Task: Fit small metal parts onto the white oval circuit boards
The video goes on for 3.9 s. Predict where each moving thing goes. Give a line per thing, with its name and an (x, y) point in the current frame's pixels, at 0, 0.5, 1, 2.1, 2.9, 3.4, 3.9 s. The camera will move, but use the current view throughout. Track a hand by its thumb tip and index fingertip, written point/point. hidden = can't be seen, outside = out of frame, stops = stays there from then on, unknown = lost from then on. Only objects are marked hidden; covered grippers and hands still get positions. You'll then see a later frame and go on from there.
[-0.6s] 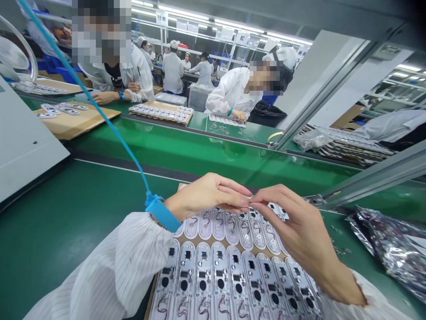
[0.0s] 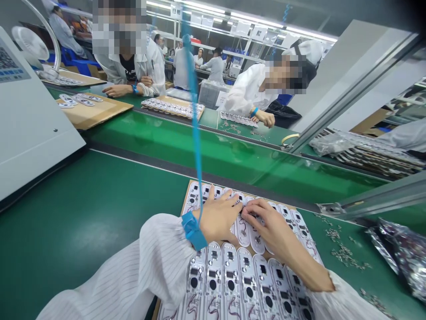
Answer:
small metal part: hidden hidden hidden (365, 286) (343, 275) (330, 251) (247, 202)
left hand: (240, 247)/(245, 206) (244, 251)/(246, 196) (240, 246)/(244, 198) (235, 232)/(237, 193) (235, 234)/(237, 194) (251, 224)/(249, 198) (244, 208)/(246, 212)
right hand: (244, 211)/(241, 218) (244, 210)/(242, 220) (330, 239)/(342, 257) (377, 286)/(365, 290) (349, 276)/(339, 280) (335, 250)/(331, 256) (248, 208)/(247, 197)

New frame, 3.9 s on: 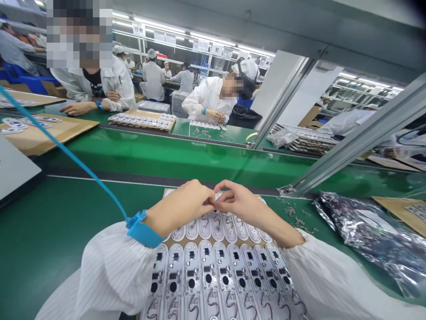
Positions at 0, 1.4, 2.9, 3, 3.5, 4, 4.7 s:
small metal part: (214, 200) (202, 208) hidden hidden hidden hidden hidden
small metal part: hidden hidden hidden hidden (316, 257) (315, 252) (202, 243)
left hand: (211, 206)/(214, 209) (204, 240)/(207, 193) (204, 243)/(205, 196) (205, 243)/(205, 195) (187, 220)/(185, 189) (193, 222)/(189, 195) (213, 252)/(206, 244)
right hand: (216, 206)/(214, 196) (205, 207)/(206, 216) (252, 210)/(255, 212) (288, 224)/(291, 223) (317, 260)/(314, 259) (318, 254)/(316, 255) (196, 253)/(207, 236)

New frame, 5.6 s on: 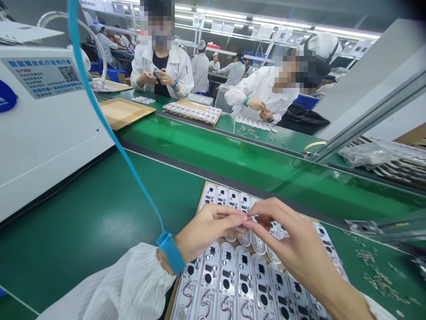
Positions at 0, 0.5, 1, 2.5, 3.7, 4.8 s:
small metal part: (246, 219) (245, 209) (231, 208) (227, 207) (233, 214) (232, 210)
left hand: (252, 216)/(250, 219) (235, 213)/(234, 201) (234, 233)/(232, 200) (233, 235)/(228, 190) (233, 210)/(235, 217) (232, 236)/(231, 204)
right hand: (248, 219)/(248, 221) (249, 208)/(248, 212) (238, 209)/(236, 215) (229, 209)/(231, 218) (238, 213)/(236, 215) (234, 210)/(235, 217)

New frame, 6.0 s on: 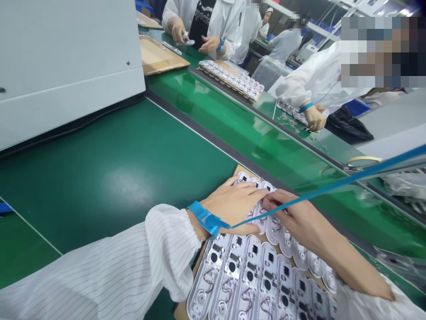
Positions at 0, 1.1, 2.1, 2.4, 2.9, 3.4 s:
left hand: (261, 232)/(269, 193) (264, 242)/(262, 201) (263, 239)/(263, 200) stops
right hand: (265, 198)/(265, 209) (265, 212)/(262, 214) (265, 208)/(263, 212) stops

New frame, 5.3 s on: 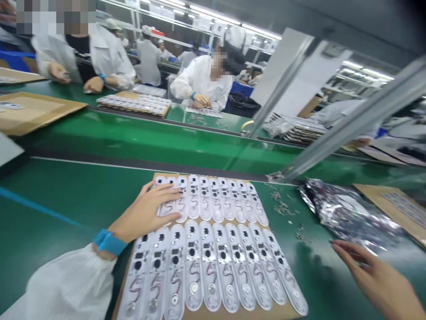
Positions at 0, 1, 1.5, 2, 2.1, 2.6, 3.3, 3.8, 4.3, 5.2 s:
small metal part: hidden (289, 218) (269, 216) (243, 213) (213, 216) (173, 199) (167, 194) (170, 198) (174, 197) hidden
left hand: (184, 216)/(184, 198) (184, 213)/(185, 193) (186, 217)/(185, 200) (183, 207)/(183, 198) (186, 212)/(185, 204) (171, 202)/(173, 203) (167, 203)/(168, 182) (175, 219)/(173, 187) (175, 218)/(174, 188) (173, 211)/(174, 203)
right hand: (335, 244)/(335, 249) (291, 222)/(289, 223) unknown

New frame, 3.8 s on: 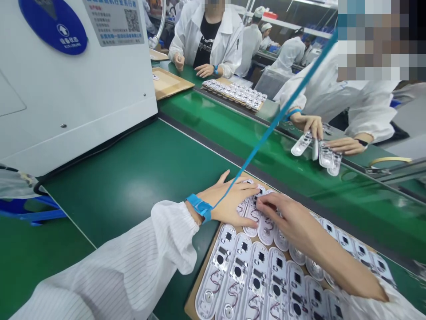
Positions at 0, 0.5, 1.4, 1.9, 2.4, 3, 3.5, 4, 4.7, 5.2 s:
left hand: (260, 230)/(264, 192) (260, 229)/(264, 195) (266, 222)/(268, 214) (262, 210)/(265, 208) (249, 200)/(257, 203) (260, 203)/(259, 204) (271, 214)/(262, 206) (337, 252)/(339, 249) outside outside
right hand: (259, 202)/(257, 210) (263, 209)/(258, 215) unknown

